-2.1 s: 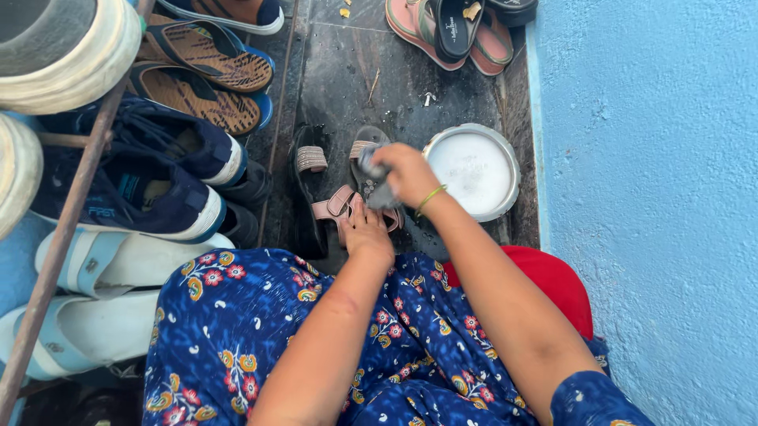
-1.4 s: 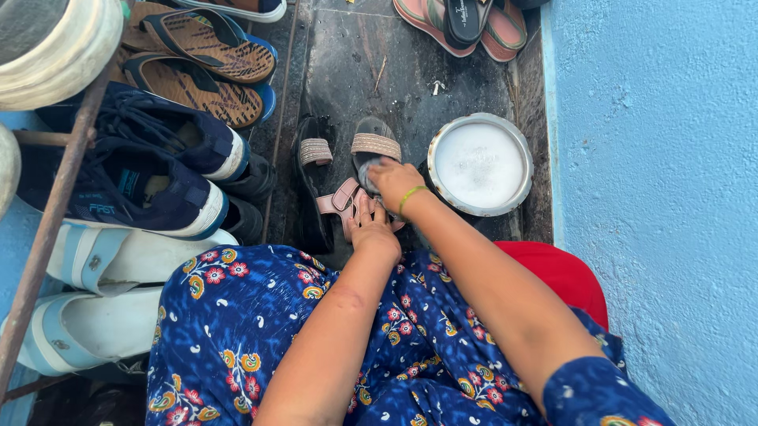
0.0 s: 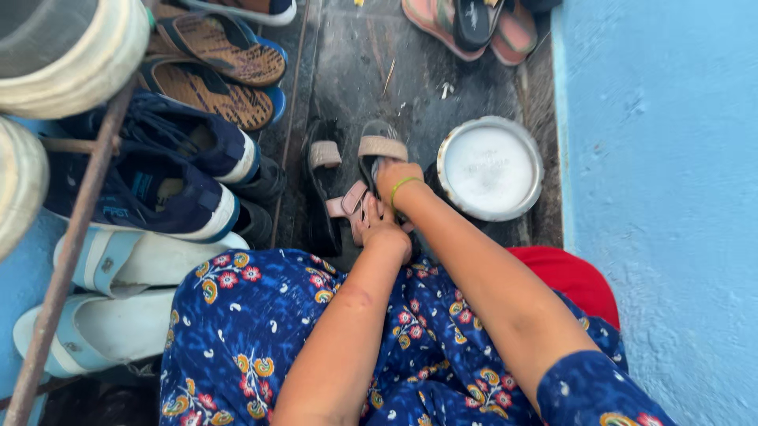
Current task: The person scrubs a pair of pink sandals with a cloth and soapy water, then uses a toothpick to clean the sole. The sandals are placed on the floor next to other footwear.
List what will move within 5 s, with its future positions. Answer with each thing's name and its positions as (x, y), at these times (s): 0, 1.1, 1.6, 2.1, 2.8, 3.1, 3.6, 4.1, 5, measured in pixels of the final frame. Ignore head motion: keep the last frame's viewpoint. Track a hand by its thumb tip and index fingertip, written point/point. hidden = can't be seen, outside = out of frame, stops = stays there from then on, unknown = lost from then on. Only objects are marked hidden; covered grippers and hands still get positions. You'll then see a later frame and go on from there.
pink sandal with black sole: (379, 178) (387, 186) (386, 184) (381, 196) (392, 189) (392, 183) (381, 182) (395, 171) (389, 174)
grey cloth: (383, 168) (387, 128) (384, 121) (389, 143) (394, 127) (393, 120) (437, 90) (471, 176) (486, 159)
left hand: (398, 262)/(407, 225) (405, 227)/(393, 211) (406, 228)/(394, 215) (407, 227)/(395, 206) (408, 227)/(396, 213) (402, 225)/(394, 209) (406, 207)/(398, 189) (397, 147)/(394, 139) (458, 156)/(458, 155)
right hand: (383, 193)/(387, 167) (404, 136)/(396, 131) (393, 135)/(379, 131) (375, 184)/(358, 180) (402, 131)/(392, 125) (404, 137)/(380, 122) (468, 89)/(454, 68) (477, 187)/(483, 163) (498, 144)/(506, 133)

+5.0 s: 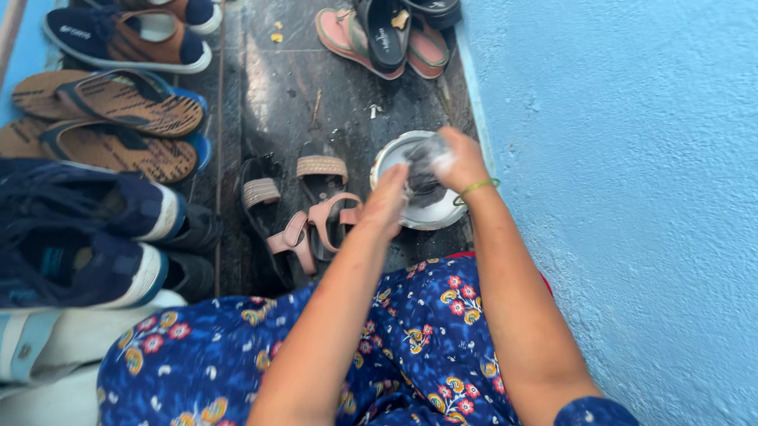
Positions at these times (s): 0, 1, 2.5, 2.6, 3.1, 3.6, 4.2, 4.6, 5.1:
pink sandal with black sole: (327, 199) (327, 199) (327, 199) (327, 199) (327, 199) (333, 197) (337, 188) (335, 201) (311, 201)
grey cloth: (424, 169) (449, 148) hidden hidden (425, 151) (423, 149) (418, 134) (410, 144) (349, 223)
left hand: (401, 169)/(403, 167) (460, 144)/(455, 139) (450, 136)/(457, 138) (450, 136)/(456, 138) (384, 132)/(376, 110) (305, 209)/(303, 202) (372, 198)/(345, 194) (329, 202)/(325, 193) (296, 205)/(285, 208)
right hand: (432, 153)/(438, 142) (454, 135)/(417, 146) (440, 141)/(431, 136) (442, 143)/(432, 138) (442, 122)/(426, 132) (439, 123)/(427, 130) (413, 138)/(424, 123) (413, 141)/(408, 129) (342, 210)/(342, 194)

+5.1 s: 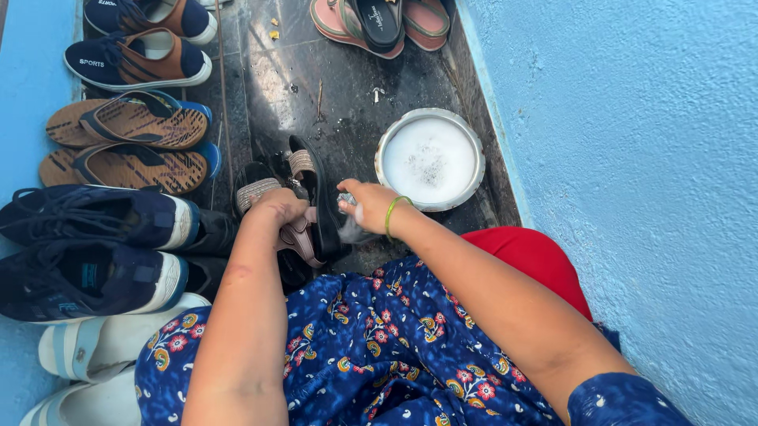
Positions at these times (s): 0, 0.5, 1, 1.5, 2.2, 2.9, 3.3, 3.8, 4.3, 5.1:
pink sandal with black sole: (315, 199) (310, 206) (306, 206) (300, 205) (302, 207) (309, 202) (293, 170) (318, 215) (288, 201) (311, 190)
grey cloth: (351, 215) (337, 204) (357, 219) (354, 222) (311, 189) (328, 220) (350, 189) (338, 181) (314, 208) (311, 187)
left hand: (304, 204)/(295, 208) (309, 214)/(304, 224) (312, 213)/(306, 218) (308, 212)/(307, 221) (309, 213)/(302, 207) (299, 174)/(288, 192) (291, 157)/(300, 167) (316, 179)/(319, 191) (295, 162)/(310, 165) (315, 162)/(312, 189)
right hand: (340, 204)/(341, 187) (341, 201)/(342, 193) (338, 256)/(330, 254) (344, 267)/(338, 267) (320, 200)/(310, 192) (341, 233)/(330, 239) (361, 172)/(351, 164) (358, 173)/(337, 160) (325, 233)/(310, 228) (332, 204)/(314, 201)

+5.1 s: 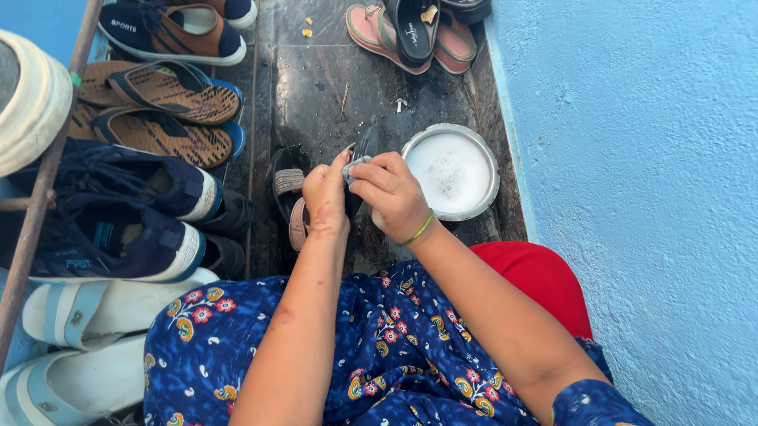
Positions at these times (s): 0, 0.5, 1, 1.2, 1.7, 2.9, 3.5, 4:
pink sandal with black sole: (355, 172) (365, 182) (364, 178) (355, 179) (340, 180) (317, 177) stops
grey cloth: (355, 169) (379, 142) (400, 164) (382, 161) (376, 154) (363, 151) (367, 170) (361, 170)
left hand: (343, 153)/(337, 178) (357, 162)/(346, 182) (333, 153)/(337, 156) (315, 149)/(330, 147) (319, 142)/(320, 165) (253, 132)/(276, 159) (235, 137)/(263, 161) (238, 135)/(268, 146)
right hand: (371, 189)/(357, 182) (400, 154)/(386, 148) (401, 162)/(387, 149) (389, 163)/(376, 152) (361, 171)/(351, 149) (374, 162)/(365, 148) (367, 194)/(364, 163) (362, 193)/(352, 169)

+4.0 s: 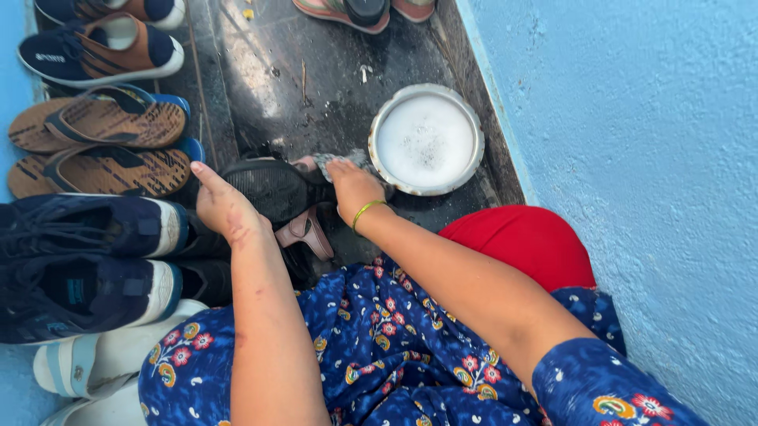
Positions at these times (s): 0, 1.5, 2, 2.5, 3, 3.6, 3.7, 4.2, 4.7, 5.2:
pink sandal with black sole: (288, 189) (297, 175) (301, 166) (304, 162) (299, 165) (303, 172) (310, 173) (304, 171) (297, 171) (295, 172)
grey cloth: (338, 163) (290, 161) (293, 168) (293, 175) (311, 174) (306, 156) (310, 142) (300, 195) (303, 181) (303, 178)
left hand: (191, 166)/(230, 167) (252, 136)/(280, 135) (267, 134)/(295, 136) (264, 131)/(292, 130) (246, 132)/(279, 133) (260, 132)/(287, 134) (266, 132)/(292, 134) (246, 132)/(276, 133) stops
right hand: (345, 187)/(327, 164) (309, 181)/(287, 162) (306, 187)/(292, 174) (309, 188)/(294, 179) (315, 194)/(299, 189) (324, 161)/(307, 158) (325, 150)/(309, 142) (318, 202)/(303, 200) (324, 189)/(308, 184) (322, 185)/(305, 180)

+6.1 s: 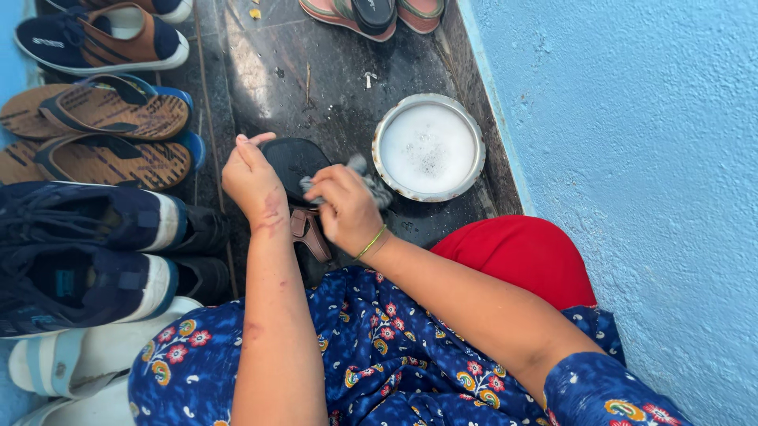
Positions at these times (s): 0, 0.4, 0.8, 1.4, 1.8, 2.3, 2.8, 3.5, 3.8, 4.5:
pink sandal with black sole: (298, 169) (307, 174) (291, 178) (285, 181) (283, 180) (285, 185) (285, 184) (321, 192) (343, 202) (337, 195)
grey cloth: (349, 183) (331, 158) (339, 159) (346, 188) (335, 170) (345, 194) (327, 222) (435, 134) (419, 149) (422, 158)
left hand: (239, 137)/(268, 138) (271, 134)/(265, 140) (248, 151)/(237, 150) (233, 148)/(220, 150) (231, 152)/(218, 155) (229, 153)/(216, 157) (242, 156)/(227, 158) (370, 179)/(365, 176) (397, 231)/(396, 228) (389, 138)/(389, 132)
right hand: (331, 207)/(319, 200) (338, 165)/(336, 156) (342, 196)/(325, 153) (346, 195)/(339, 150) (336, 211)/(322, 167) (342, 196)/(347, 170) (333, 215)/(311, 189) (433, 117)/(437, 94) (429, 161)/(426, 141) (435, 132)/(416, 127)

